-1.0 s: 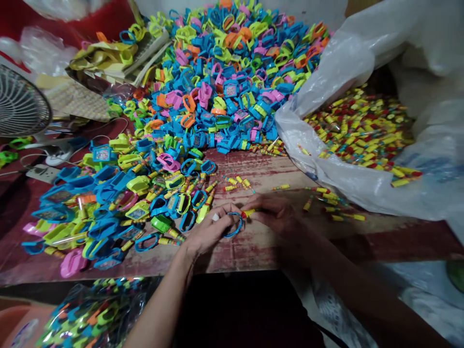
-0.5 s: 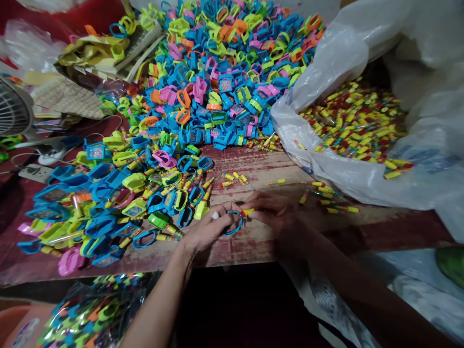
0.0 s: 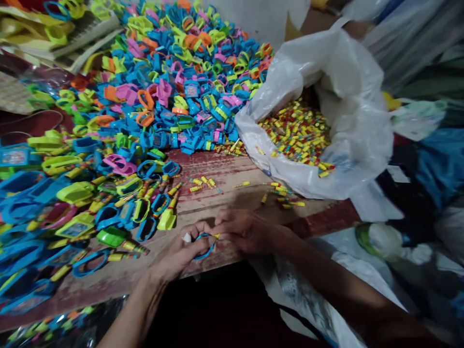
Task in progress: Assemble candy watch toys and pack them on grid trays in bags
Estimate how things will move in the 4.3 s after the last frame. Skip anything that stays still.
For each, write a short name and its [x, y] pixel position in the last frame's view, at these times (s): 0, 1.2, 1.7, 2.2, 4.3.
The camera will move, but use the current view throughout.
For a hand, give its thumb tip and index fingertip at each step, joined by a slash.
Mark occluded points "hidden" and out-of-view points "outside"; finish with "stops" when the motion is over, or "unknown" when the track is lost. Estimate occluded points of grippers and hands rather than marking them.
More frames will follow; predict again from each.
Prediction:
blue toy watch: [204, 246] hidden hidden hidden [154, 236]
yellow-capped candy tube: [218, 236] hidden hidden hidden [188, 217]
left hand: [214, 237]/[211, 239] [179, 219]/[189, 208] unknown
right hand: [222, 236]/[212, 239] [192, 155]/[189, 157] [141, 137]/[154, 146] [165, 144]/[173, 150] [192, 221]/[184, 218]

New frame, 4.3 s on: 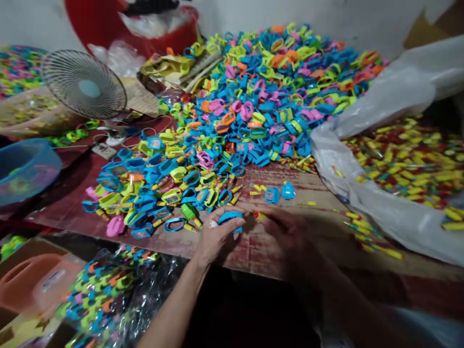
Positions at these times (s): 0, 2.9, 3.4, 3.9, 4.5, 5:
blue toy watch: [231, 220] hidden hidden hidden [245, 225] [245, 225]

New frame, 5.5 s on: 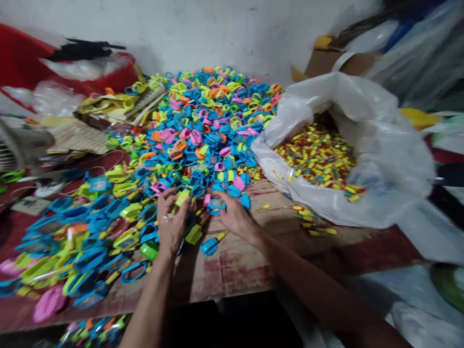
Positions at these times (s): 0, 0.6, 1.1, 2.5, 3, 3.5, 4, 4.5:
blue toy watch with picture face: [216, 205] [214, 221] stops
lime-green toy watch: [183, 198] [199, 215] [203, 228] [218, 249] hidden hidden hidden hidden
yellow-capped candy tube: [265, 207] [259, 208] [224, 218] [224, 234] hidden hidden hidden hidden
pink toy watch: [239, 183] [239, 183] [239, 183] [239, 183] [239, 183] [232, 190] [213, 231] [212, 235]
yellow-capped candy tube: hidden hidden hidden hidden hidden hidden [293, 203] [253, 201]
left hand: [192, 197]/[188, 200] [210, 214]/[202, 214] [211, 227]/[209, 225] [223, 235]/[224, 246] [184, 209]/[178, 199] [212, 215]/[202, 189] [228, 231]/[225, 229] [224, 231]/[223, 231]
right hand: [222, 212]/[209, 191] [264, 209]/[259, 209] [225, 220]/[221, 219] [231, 229]/[228, 236] [237, 183]/[239, 180] [231, 189]/[235, 189] [293, 208]/[288, 206] [251, 204]/[251, 202]

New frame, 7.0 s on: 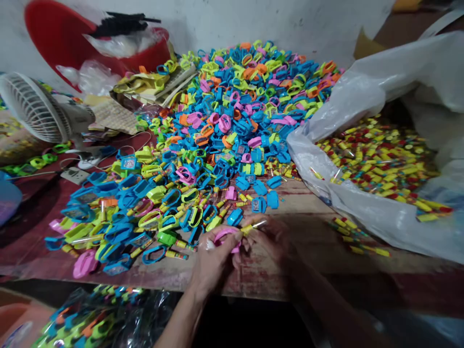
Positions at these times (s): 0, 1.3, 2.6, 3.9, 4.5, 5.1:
pink toy watch: [228, 238] [256, 230] [245, 254] [256, 260] [255, 276] [207, 237]
yellow-capped candy tube: [252, 227] hidden [294, 213] stops
yellow-capped candy tube: hidden hidden [254, 246] [267, 252] [269, 268] hidden
left hand: [244, 232]/[245, 240] [273, 223]/[265, 224] [247, 240]/[248, 251] [257, 251]/[261, 264] [271, 266]/[266, 276] [218, 236]/[217, 235]
right hand: [246, 231]/[242, 230] [346, 243]/[334, 237] [256, 248]/[252, 247] [272, 253]/[273, 260] [276, 264]/[277, 276] [264, 220]/[258, 221]

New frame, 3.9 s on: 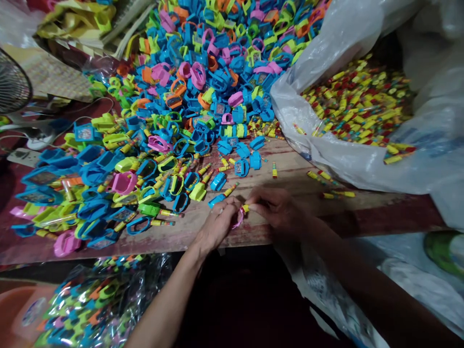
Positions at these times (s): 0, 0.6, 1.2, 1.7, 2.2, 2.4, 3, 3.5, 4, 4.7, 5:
pink toy watch: [238, 217] [237, 231] [187, 203] [166, 190] [149, 179] stops
yellow-capped candy tube: [246, 208] [248, 221] hidden hidden hidden hidden hidden hidden hidden hidden hidden
blue toy watch: [241, 168] [241, 168] [241, 168] [239, 172] [236, 176] [234, 177] [210, 207] [224, 218] [217, 222] [225, 227] [230, 225]
yellow and red candy tube: hidden hidden hidden hidden [247, 170] [252, 184] [240, 209] [240, 205] [234, 211] [242, 215] [243, 215]
left hand: [238, 209]/[242, 219] [250, 220]/[246, 228] [194, 198]/[195, 199] [156, 158]/[159, 156] [175, 192]/[178, 189] [193, 209]/[197, 207] [217, 210]/[216, 196] [231, 210]/[233, 212] [226, 219]/[228, 216] [237, 225]/[236, 221] [239, 226]/[239, 219]
right hand: [251, 208]/[252, 214] [255, 217]/[255, 227] [242, 179]/[238, 182] [223, 161]/[223, 161] [241, 170]/[246, 174] [238, 181]/[240, 188] [224, 213]/[223, 216] [245, 207]/[234, 203] [238, 211]/[231, 210] [247, 216]/[235, 218] [248, 217]/[239, 221]

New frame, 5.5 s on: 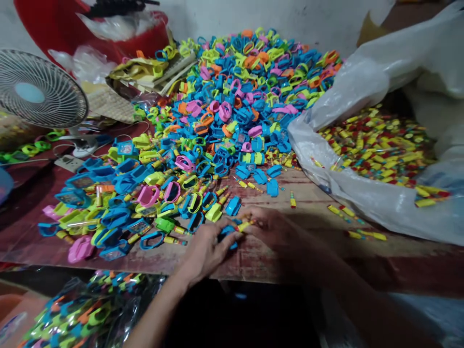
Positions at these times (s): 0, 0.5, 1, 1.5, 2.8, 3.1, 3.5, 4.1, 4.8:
blue toy watch: [273, 188] [273, 188] [235, 199] [238, 205] [236, 226] [235, 236] [204, 190] hidden hidden
yellow-capped candy tube: hidden hidden [262, 194] [254, 200] [253, 215] [253, 227] [218, 182] hidden hidden
blue toy watch: hidden hidden hidden [264, 175] [264, 175] [264, 175] [264, 175] [267, 175] [238, 183]
yellow-capped candy tube: hidden hidden hidden [259, 185] [259, 185] [259, 185] [259, 185] [294, 199] [252, 195]
left hand: [240, 233]/[240, 234] [174, 165]/[171, 152] [240, 203]/[231, 198] [251, 206]/[242, 207] [250, 226]/[248, 226] [252, 231]/[250, 238] [219, 191]/[213, 179] [255, 179]/[264, 169] [241, 182]/[237, 178]
right hand: [248, 228]/[238, 220] [242, 182]/[241, 182] [257, 196]/[258, 193] [259, 198]/[256, 200] [254, 209]/[257, 223] [254, 216]/[260, 231] [271, 193]/[267, 195] [302, 202]/[294, 202] [259, 197]/[252, 194]

